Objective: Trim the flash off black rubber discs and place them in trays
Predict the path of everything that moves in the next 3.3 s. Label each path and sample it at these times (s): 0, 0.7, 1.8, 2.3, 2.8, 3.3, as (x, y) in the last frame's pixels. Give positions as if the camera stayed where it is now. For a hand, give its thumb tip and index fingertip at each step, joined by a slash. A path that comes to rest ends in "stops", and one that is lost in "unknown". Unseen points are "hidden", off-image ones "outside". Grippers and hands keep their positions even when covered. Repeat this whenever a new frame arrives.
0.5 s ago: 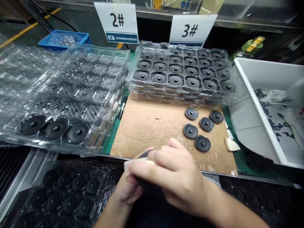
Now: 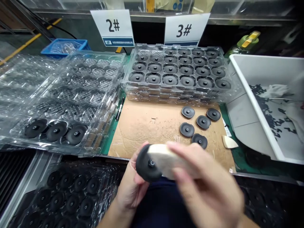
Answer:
black rubber disc: (150, 163) (167, 174) (153, 178) (171, 171) (182, 180) (193, 199)
cream wedge-shaped sponge: (166, 160) (170, 161) (164, 139) stops
left hand: (145, 170)/(145, 145) (156, 187)/(158, 154) (133, 174)/(158, 157) (173, 185)/(158, 158) (188, 196)/(161, 147) outside/(175, 150)
right hand: (173, 172)/(165, 151) (182, 179)/(169, 165) unknown

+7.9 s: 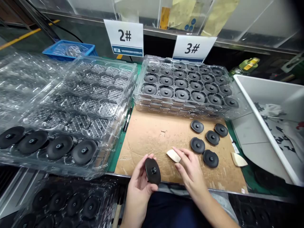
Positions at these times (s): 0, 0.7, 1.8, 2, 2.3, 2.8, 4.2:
cream wedge-shaped sponge: (174, 156) (179, 162) (213, 190) (206, 196) (193, 207) (178, 164) (202, 213)
black rubber disc: (153, 172) (164, 174) (216, 203) outside (221, 227) (201, 213) outside
left hand: (157, 185)/(147, 158) (156, 177)/(159, 159) (218, 213)/(200, 174) (227, 208)/(224, 199) (217, 210)/(222, 208) outside/(194, 184) outside/(210, 194)
right hand: (174, 166)/(171, 151) (183, 167)/(177, 158) (248, 209)/(229, 194) outside (240, 216)/(225, 219) (187, 170)/(180, 159) outside

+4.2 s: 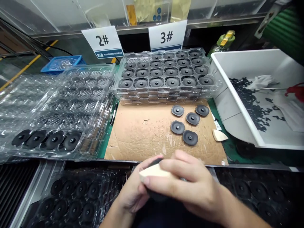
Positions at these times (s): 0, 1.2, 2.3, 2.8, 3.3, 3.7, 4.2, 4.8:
cream wedge-shaped sponge: (154, 173) (169, 146) (169, 146) (169, 146) (169, 146) (169, 146) (168, 148) (170, 147)
black rubber disc: (158, 185) (253, 171) hidden hidden hidden hidden hidden hidden
black rubber disc: hidden hidden hidden (257, 113) (145, 159) (129, 163) (123, 164) (127, 153)
left hand: (145, 190)/(161, 158) (225, 177)/(227, 177) unknown
right hand: (174, 183)/(154, 180) (246, 166)/(251, 161) (237, 88)/(239, 82) (238, 110)/(235, 97) (157, 180)/(160, 141) (168, 155)/(166, 140) (164, 150)/(160, 144) (167, 150)/(164, 140)

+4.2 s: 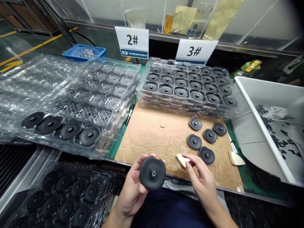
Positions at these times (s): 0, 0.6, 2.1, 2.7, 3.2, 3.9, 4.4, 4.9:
cream wedge-shaped sponge: (183, 160) (181, 159) (205, 185) (191, 204) (172, 189) (164, 186) (186, 159) (175, 188)
black rubber disc: (153, 174) (155, 161) (185, 171) (186, 173) (175, 176) (193, 196) (190, 187) (196, 205)
left hand: (143, 189)/(146, 157) (150, 171)/(147, 149) (182, 184)/(174, 151) (186, 188)/(175, 151) (180, 184)/(170, 156) (194, 192)/(193, 175) (185, 196)/(187, 167) (194, 188)/(201, 192)
right hand: (188, 164)/(183, 157) (184, 164)/(181, 152) (217, 193)/(210, 180) (205, 205)/(194, 200) (187, 192)/(174, 190) (208, 190)/(190, 188) (198, 160)/(190, 153) (214, 208)/(197, 200)

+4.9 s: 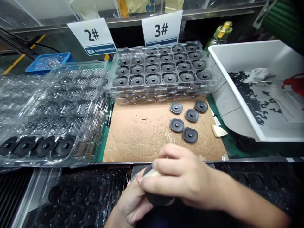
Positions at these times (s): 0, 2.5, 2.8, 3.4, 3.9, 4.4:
cream wedge-shaped sponge: (149, 175) (140, 189) (154, 170) (170, 149) (140, 168) (170, 145)
black rubber disc: (158, 188) (158, 199) (163, 202) (144, 165) (135, 158) (137, 158)
left hand: (157, 173)/(166, 175) (158, 176)/(168, 180) (160, 177)/(170, 183) (135, 174)/(143, 150) (140, 163)/(129, 147) (129, 164)/(133, 144)
right hand: (160, 189)/(152, 185) (147, 206)/(139, 202) (157, 197)/(143, 200) (169, 151)/(164, 142) (140, 164)/(128, 160) (171, 144)/(166, 136)

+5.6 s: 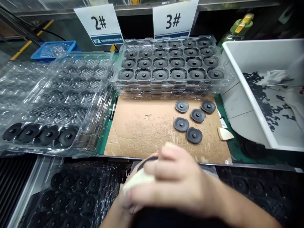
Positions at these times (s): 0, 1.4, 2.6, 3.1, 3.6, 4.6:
cream wedge-shaped sponge: (138, 182) (162, 151) (137, 184) (168, 148) (140, 146) (148, 170)
black rubber disc: (151, 172) (161, 185) (155, 169) (151, 165) (145, 159) (147, 160)
left hand: (143, 162)/(152, 151) (149, 174)/(170, 169) (143, 169)/(151, 150) (139, 171)/(148, 147) (149, 162)/(145, 142) (144, 163)/(144, 144)
right hand: (155, 178)/(139, 180) (169, 156)/(156, 156) (158, 176)/(138, 173) (172, 150)/(164, 144) (153, 162)/(139, 144) (156, 170)/(143, 162)

